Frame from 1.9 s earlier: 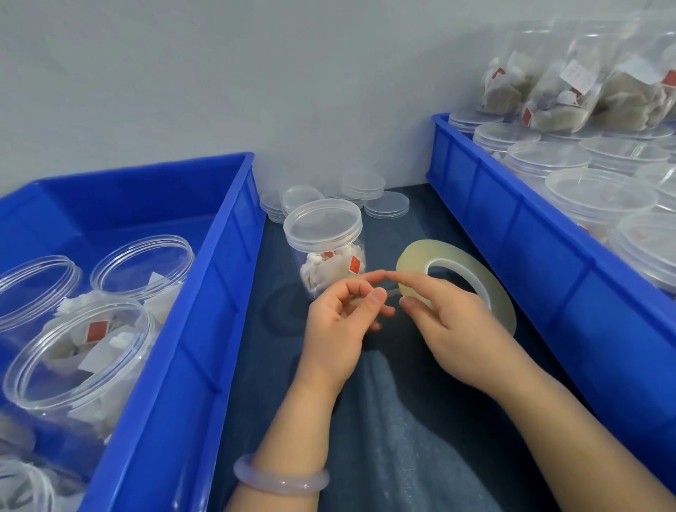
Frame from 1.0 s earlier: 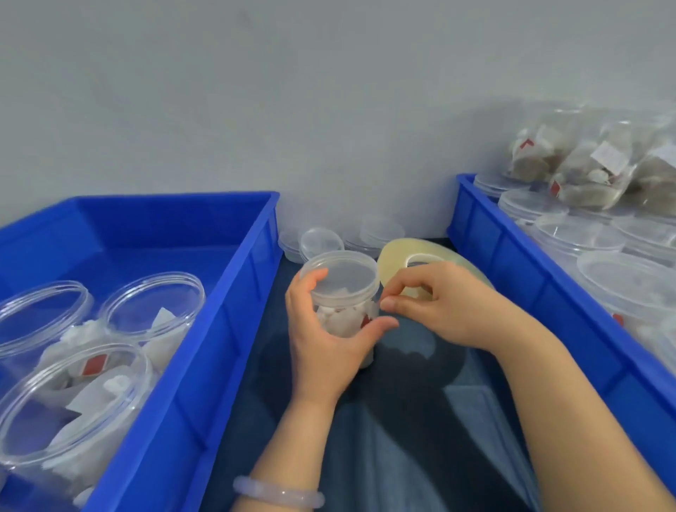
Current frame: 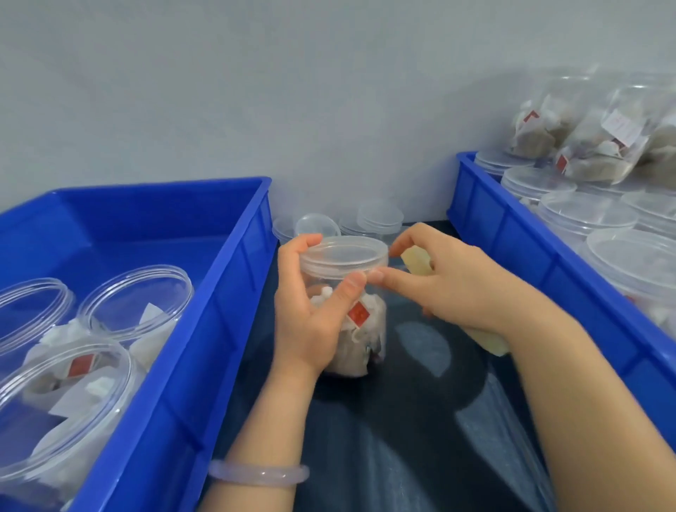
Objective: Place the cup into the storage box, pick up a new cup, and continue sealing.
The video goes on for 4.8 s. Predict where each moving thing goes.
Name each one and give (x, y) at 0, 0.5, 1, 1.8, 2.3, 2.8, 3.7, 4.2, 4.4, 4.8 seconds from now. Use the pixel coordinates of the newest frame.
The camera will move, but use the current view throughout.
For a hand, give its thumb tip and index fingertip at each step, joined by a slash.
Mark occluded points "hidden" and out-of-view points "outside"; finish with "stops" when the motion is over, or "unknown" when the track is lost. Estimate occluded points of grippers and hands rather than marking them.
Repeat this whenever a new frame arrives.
clear lidded jar of tea bags: (348, 306) (347, 336) (354, 321) (356, 342) (363, 304) (368, 345) (349, 349) (349, 351) (354, 341) (338, 291)
roll of clear yellowish tape: (454, 301) (484, 312) (457, 309) (492, 313) (463, 291) (498, 297) (422, 319) (436, 321) (434, 304) (403, 363)
left hand: (361, 270)/(330, 236) (345, 267)/(345, 248) (365, 249)/(340, 207) (370, 291)/(347, 204) (400, 265)/(338, 189) (379, 284)/(357, 196) (402, 364)/(377, 232) (390, 337)/(372, 276) (374, 281)/(370, 265) (360, 265)/(338, 232)
right hand: (364, 274)/(386, 259) (407, 275)/(375, 249) (392, 265)/(369, 241) (410, 288)/(374, 233) (393, 269)/(380, 220) (453, 324)/(396, 197) (375, 342)/(356, 246) (383, 333)/(357, 259) (384, 320)/(356, 291) (365, 380)/(342, 336)

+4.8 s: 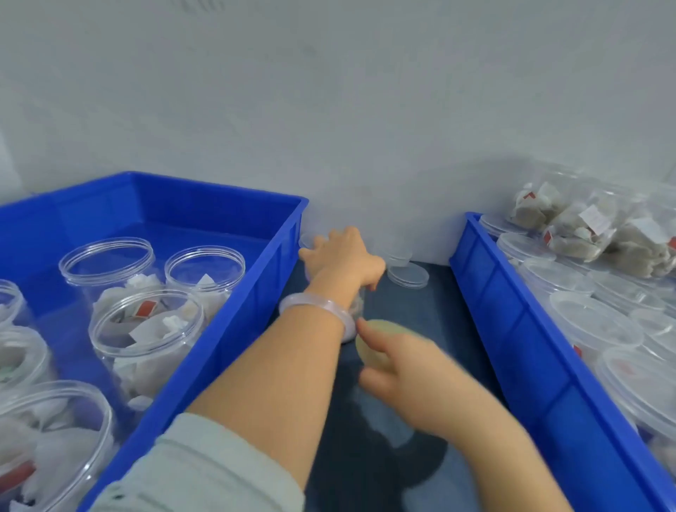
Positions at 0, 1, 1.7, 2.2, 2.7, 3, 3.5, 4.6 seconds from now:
clear lidded jar of tea bags: (351, 299) (347, 323) (347, 324) (358, 329) (350, 327) (353, 324) (353, 326) (623, 234)
roll of clear yellowish tape: (396, 354) (437, 377) stops
left hand: (373, 280)/(360, 252) (372, 324)/(378, 254) (375, 326)/(378, 254) (400, 309)/(398, 274) (337, 250)/(362, 263) (341, 252)/(358, 258) (344, 270)/(354, 264) (575, 266)/(587, 256)
right hand: (364, 364)/(352, 329) (382, 306)/(377, 306) (386, 306)/(380, 305) (395, 289)/(386, 290) (389, 245)/(367, 258) (382, 249)/(368, 266) (384, 290)/(367, 269) (618, 195)/outside

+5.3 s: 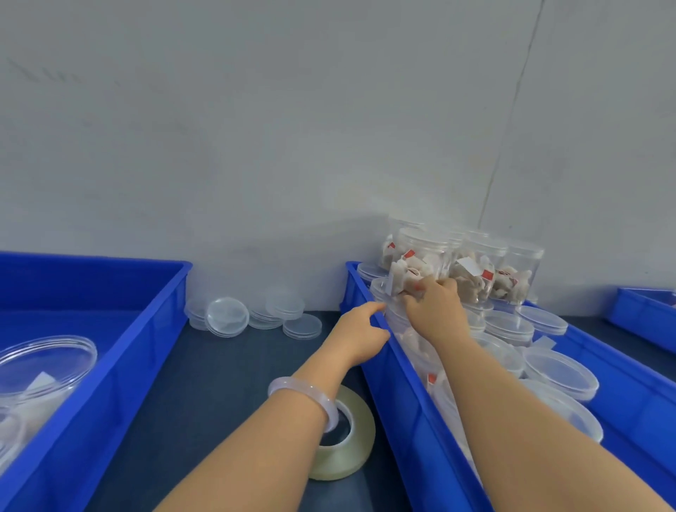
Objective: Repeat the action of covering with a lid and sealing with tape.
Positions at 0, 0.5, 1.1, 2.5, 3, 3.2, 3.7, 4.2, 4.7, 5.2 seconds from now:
clear lidded jar of tea bags: (418, 266) (397, 252) (394, 247) (387, 255) stops
clear jar of tea bags: (40, 393) (40, 393) (40, 393) (232, 384) (234, 371) (237, 374) (237, 383) stops
clear round plastic lid: (302, 326) (302, 326) (302, 326) (302, 326) (296, 337) (279, 289) (222, 334) (223, 334) (225, 333) (219, 332)
left hand: (382, 333)/(387, 300) (362, 300)/(372, 259) (344, 282)/(352, 254) (221, 333)/(230, 330) (196, 325)/(229, 323) (188, 331)/(227, 324) (190, 341)/(230, 335) (190, 349)/(225, 344) (195, 348)/(230, 346) (189, 347)/(224, 341)
right hand: (409, 298)/(415, 288) (374, 288)/(389, 268) (386, 268)/(394, 263) (278, 321)/(262, 359) (270, 354)/(295, 341) (271, 289)/(276, 280) (190, 344)/(203, 315) (193, 348)/(198, 321) (187, 350)/(204, 322) (182, 350)/(193, 331)

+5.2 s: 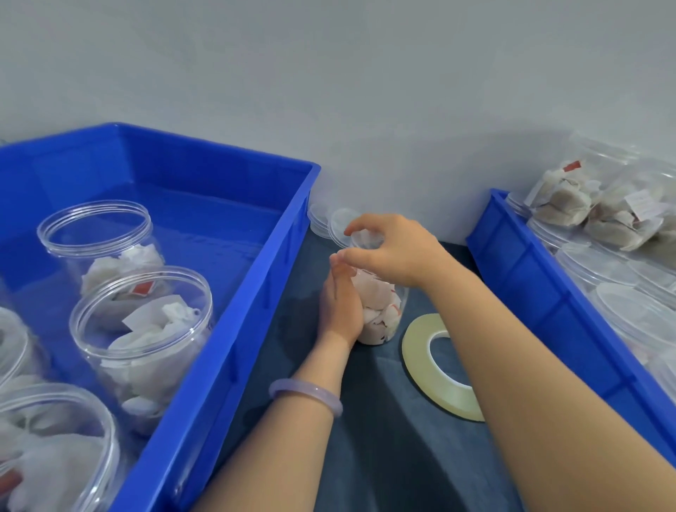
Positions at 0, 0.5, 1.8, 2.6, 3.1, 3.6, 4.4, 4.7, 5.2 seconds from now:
clear jar of tea bags: (377, 296) (380, 301) (372, 305) (373, 307) (373, 312) (375, 301) (375, 308) (366, 287) (366, 284)
clear round plastic lid: (374, 242) (369, 250) (365, 259) (367, 258) (365, 263) (375, 263) (382, 264) (370, 251) (372, 252)
left hand: (333, 252)/(361, 253) (331, 257)/(365, 259) (326, 266)/(354, 283) (328, 264)/(355, 285) (324, 267)/(350, 287) (322, 262)/(351, 283) (337, 266)/(363, 292) (322, 262)/(327, 271) (414, 355)/(412, 313)
right hand: (333, 253)/(340, 236) (331, 256)/(341, 247) (331, 274)/(320, 250) (323, 270)/(321, 248) (322, 266)/(322, 262) (371, 289)/(383, 269) (349, 258)/(370, 232) (441, 348)/(434, 374) (421, 361)/(423, 345)

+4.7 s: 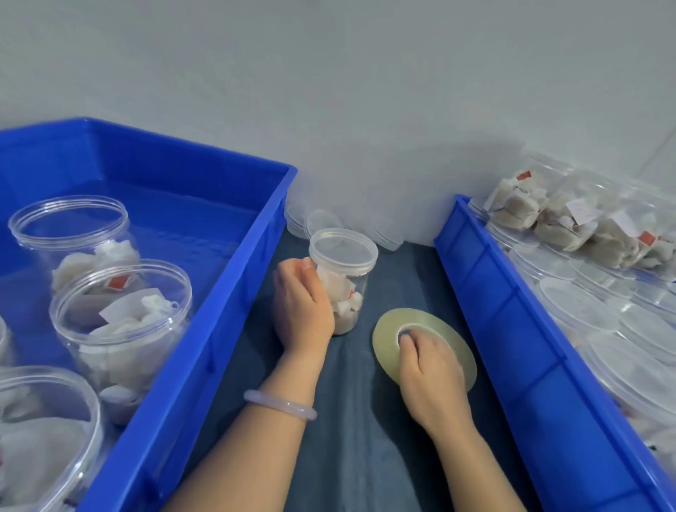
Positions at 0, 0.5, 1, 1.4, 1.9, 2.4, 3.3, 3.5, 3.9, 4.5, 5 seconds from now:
roll of clear yellowish tape: (425, 350) (426, 344) (421, 346) (424, 342) (421, 339) (410, 326) (408, 271) (405, 272) (411, 299) (464, 308) (455, 309)
clear jar of tea bags: (339, 283) (339, 279) (339, 279) (339, 279) (339, 279) (339, 279) (345, 279) (345, 279) (345, 283) (354, 307) (352, 306)
clear round plastic lid: (343, 249) (344, 250) (344, 250) (344, 250) (344, 250) (344, 250) (347, 249) (346, 248) (348, 244) (371, 255) (372, 251)
left hand: (298, 259)/(303, 268) (383, 345)/(382, 307) (369, 329)/(378, 330) (382, 336)/(383, 311) (364, 319)/(378, 330) (376, 318)/(381, 318) (385, 292)/(340, 241) (381, 281)/(340, 243) (372, 265)/(344, 232) (362, 258)/(365, 241) (388, 265)/(373, 234)
right hand: (407, 338)/(401, 362) (389, 349)/(391, 336) (385, 355)/(387, 334) (388, 350)/(392, 327) (386, 344)/(400, 310) (379, 327)/(367, 325) (368, 273)/(367, 276) (365, 270)/(367, 276) (365, 265)/(381, 258) (418, 268)/(401, 256) (399, 268)/(384, 262)

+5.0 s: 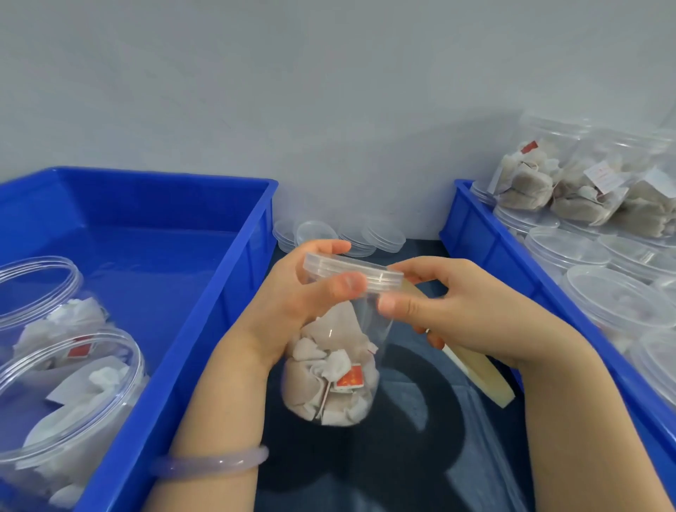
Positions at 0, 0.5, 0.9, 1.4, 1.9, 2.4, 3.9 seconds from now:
roll of clear yellowish tape: (457, 342) (501, 353) (472, 336) (469, 338) (477, 357) (484, 361) (462, 360)
clear jar of tea bags: (340, 341) (358, 368) (352, 325) (343, 353) (351, 364) (355, 361) (347, 366)
clear round plastic lid: (354, 271) (377, 286) (368, 263) (352, 284) (362, 286) (363, 287) (360, 294)
left hand: (370, 292)/(356, 248) (368, 296)/(385, 276) (383, 274)/(363, 246) (371, 285)/(354, 258) (368, 276)/(372, 252) (378, 307)/(355, 239) (383, 312)/(370, 252)
right hand: (378, 299)/(368, 284) (415, 312)/(391, 293) (396, 291)/(385, 269) (386, 322)/(372, 267) (404, 299)/(379, 286) (408, 348)/(381, 283) (376, 339)/(371, 291)

